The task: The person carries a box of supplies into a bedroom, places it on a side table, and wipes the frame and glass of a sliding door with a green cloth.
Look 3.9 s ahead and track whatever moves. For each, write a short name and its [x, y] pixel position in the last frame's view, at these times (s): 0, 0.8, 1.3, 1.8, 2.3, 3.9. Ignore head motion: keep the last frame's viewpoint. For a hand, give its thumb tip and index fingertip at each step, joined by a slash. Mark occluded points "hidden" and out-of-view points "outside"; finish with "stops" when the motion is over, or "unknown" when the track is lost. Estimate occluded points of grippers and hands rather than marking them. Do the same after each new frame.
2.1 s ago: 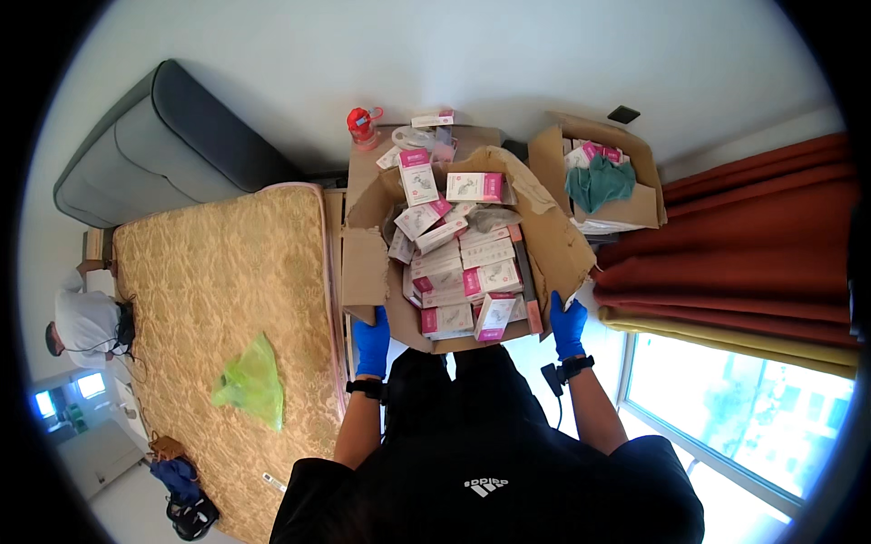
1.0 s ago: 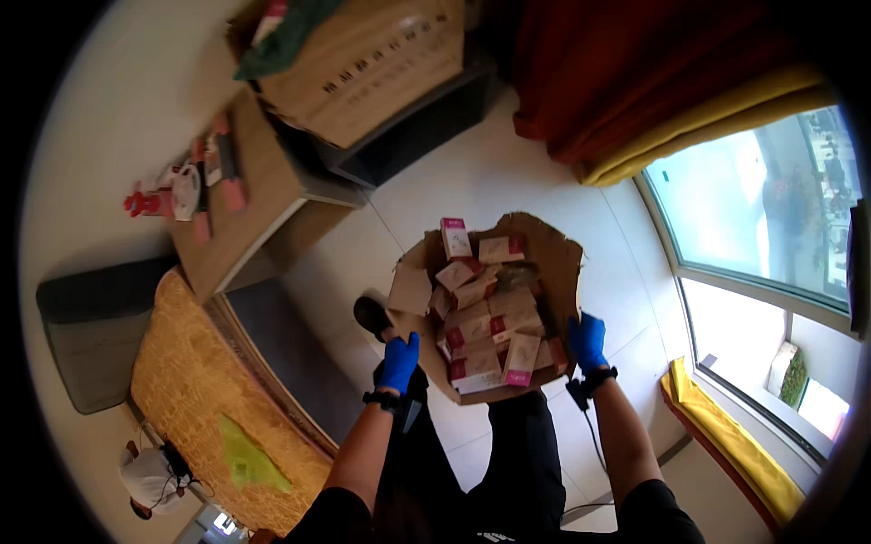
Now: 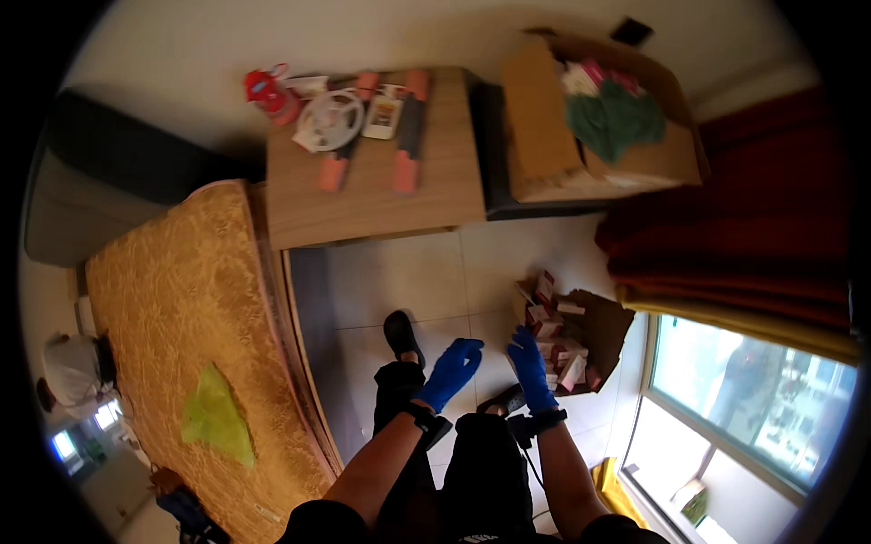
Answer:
small flat white package: [384, 113] [384, 113] [371, 107] [257, 339] hidden hidden
green cloth: [612, 121] [612, 121] [612, 121] [612, 121] [612, 121] [359, 517]
left hand: [481, 352]/[481, 342] [289, 347]/[294, 344] [281, 348]/[283, 342] [251, 429]/[253, 424] [286, 489]/[291, 485] outside
right hand: [518, 344]/[523, 328] [331, 131]/[360, 120] [351, 148]/[352, 135] [241, 368]/[252, 358] [236, 396]/[229, 379] outside

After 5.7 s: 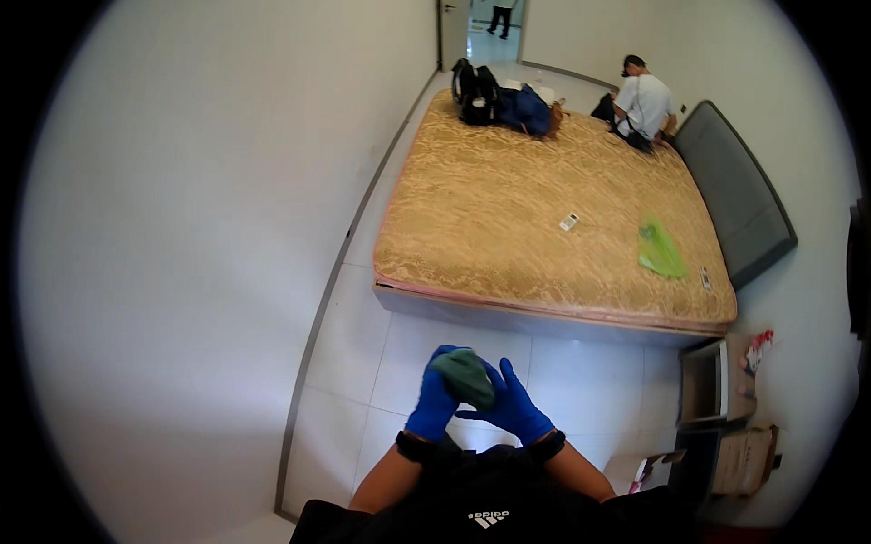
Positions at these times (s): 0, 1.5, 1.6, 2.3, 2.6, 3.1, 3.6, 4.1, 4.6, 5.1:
green cloth: [463, 377] [539, 280] [546, 277] [545, 261] [608, 334] [573, 441] [520, 541] outside outside outside
left hand: [465, 368]/[465, 354] [560, 266]/[565, 277] [565, 264]/[569, 273] [563, 264]/[561, 252] [628, 319]/[636, 302] [556, 437]/[618, 440] [610, 489]/[614, 493] outside outside outside
right hand: [505, 363]/[475, 361] [686, 448]/[698, 450] [685, 373]/[689, 380] [620, 354]/[639, 344] [661, 377]/[654, 348] [622, 459]/[612, 438] outside outside outside outside

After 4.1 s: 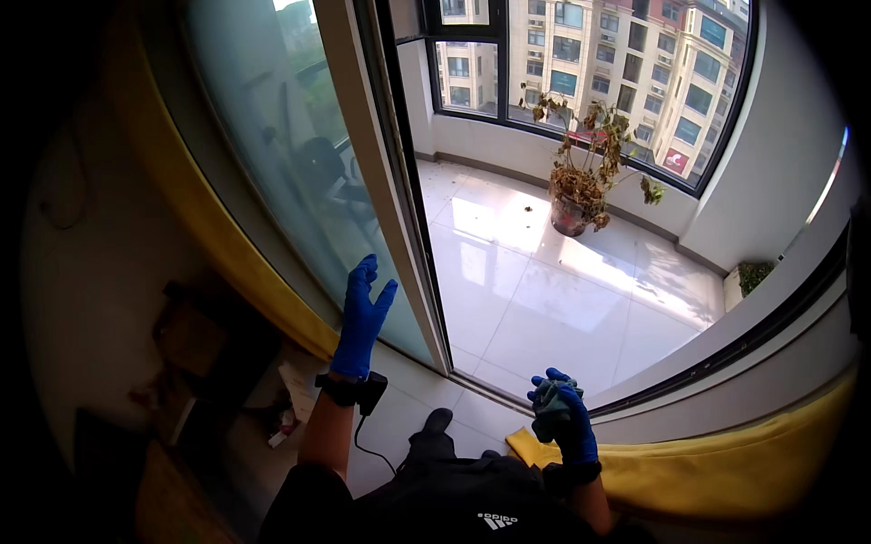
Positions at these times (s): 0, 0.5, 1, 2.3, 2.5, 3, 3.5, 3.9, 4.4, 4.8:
green cloth: [553, 408] [550, 397] [536, 363] [566, 324] [600, 343] [662, 391] [636, 403] [626, 378] [639, 365] [642, 369]
sliding glass door panel: [313, 177] [325, 138] [321, 125] [421, 185] [450, 191] [502, 228] [536, 247] [551, 241] [576, 218] [573, 218]
left hand: [399, 280]/[380, 257] [439, 269]/[407, 267] [435, 270]/[409, 269] [536, 317]/[518, 308] [568, 329]/[561, 324] [652, 357]/[649, 355] [357, 274]/[345, 260] [321, 220]/[313, 214] [333, 210]/[331, 204] [333, 221]/[333, 212]
right hand: [567, 390]/[552, 373] [560, 378]/[554, 370] [536, 345]/[532, 335] [556, 297]/[551, 307] [595, 310]/[589, 321] [671, 368]/[668, 365] [650, 383]/[647, 382] [641, 357]/[636, 362] [651, 346]/[646, 350] [655, 350]/[649, 354]

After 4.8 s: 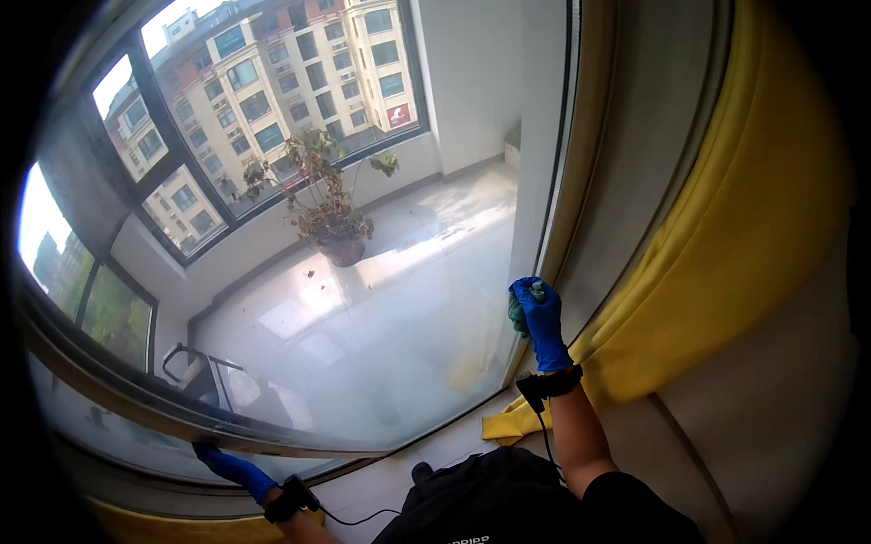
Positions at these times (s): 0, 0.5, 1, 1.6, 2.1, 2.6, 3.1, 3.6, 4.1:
green cloth: [524, 310] [546, 359] [527, 446] outside outside outside outside outside outside
sliding glass door panel: [347, 265] [438, 408] stops
left hand: [200, 449]/[193, 439] [348, 451]/[315, 446] [522, 459]/[510, 454] outside outside outside outside outside outside
right hand: [519, 286]/[517, 294] [534, 335]/[534, 345] [536, 438]/[495, 425] [549, 532]/[544, 532] outside outside outside outside outside

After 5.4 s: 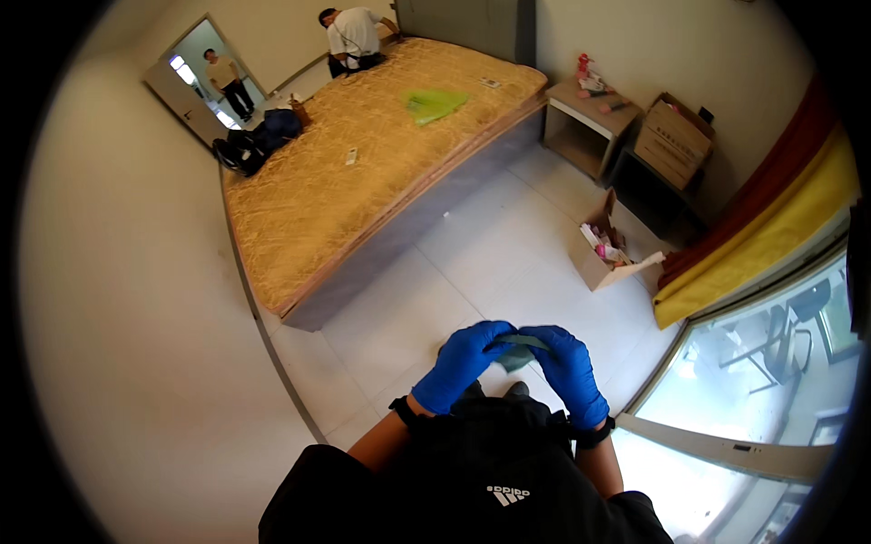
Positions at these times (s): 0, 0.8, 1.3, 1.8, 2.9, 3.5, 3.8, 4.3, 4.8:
green cloth: [516, 351] [523, 341] [485, 312] [490, 267] [564, 310] [550, 357] [567, 276] [616, 272] [639, 345]
sliding glass door panel: [714, 490] [714, 490] [714, 490] [714, 490] [714, 490] [714, 490] [714, 490] [714, 490] [734, 519]
left hand: [504, 345]/[510, 328] [514, 332]/[519, 325] [463, 288]/[467, 278] [451, 239]/[453, 236] [551, 281]/[584, 258] [533, 350]/[547, 350] [564, 233]/[587, 243] [636, 245]/[646, 264] [663, 319]/[668, 345]
right hand: [537, 348]/[528, 330] [531, 347]/[536, 318] [533, 321]/[529, 301] [539, 285]/[545, 280] [563, 319]/[575, 308] [550, 370]/[569, 357] [598, 353]/[605, 344] outside outside

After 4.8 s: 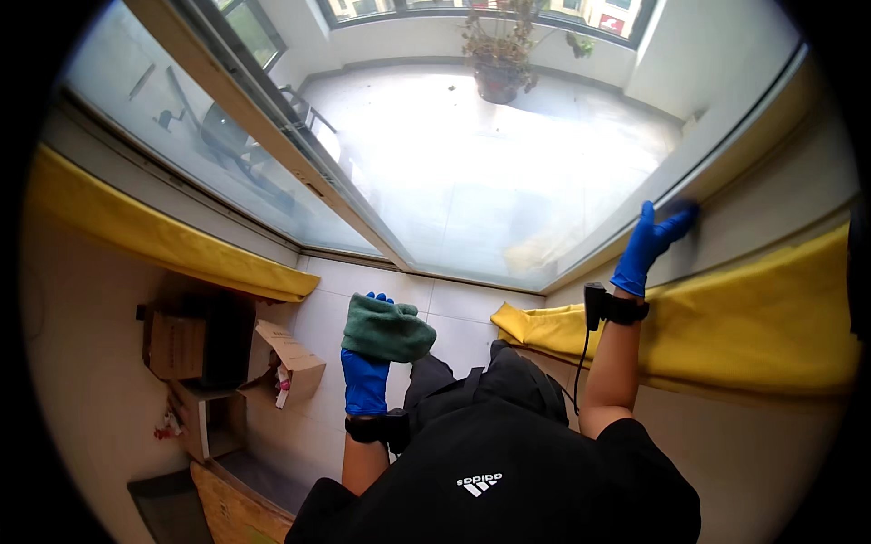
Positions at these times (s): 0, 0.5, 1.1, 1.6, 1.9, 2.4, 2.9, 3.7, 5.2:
green cloth: [386, 329] [374, 294] [331, 279] [328, 233] [323, 222] [323, 264] [367, 334] [339, 336] [484, 272]
sliding glass door panel: [497, 150] [493, 141] [462, 128] [464, 138] [443, 137] [395, 146] [324, 139] [335, 115] [212, 313]
left hand: [350, 319]/[370, 296] [366, 266]/[358, 248] [358, 238]/[346, 216] [327, 227]/[318, 203] [320, 215]/[313, 194] [320, 241]/[322, 223] [368, 313]/[376, 310] [341, 315]/[348, 315] [484, 280]/[482, 275]
right hand: [650, 202]/[692, 208] [715, 229]/[725, 238] [717, 238]/[725, 247] [697, 228]/[718, 222] [692, 216]/[707, 213] [686, 214]/[692, 211] [620, 178]/[641, 171] [464, 180]/[494, 146] [414, 290]/[371, 253]

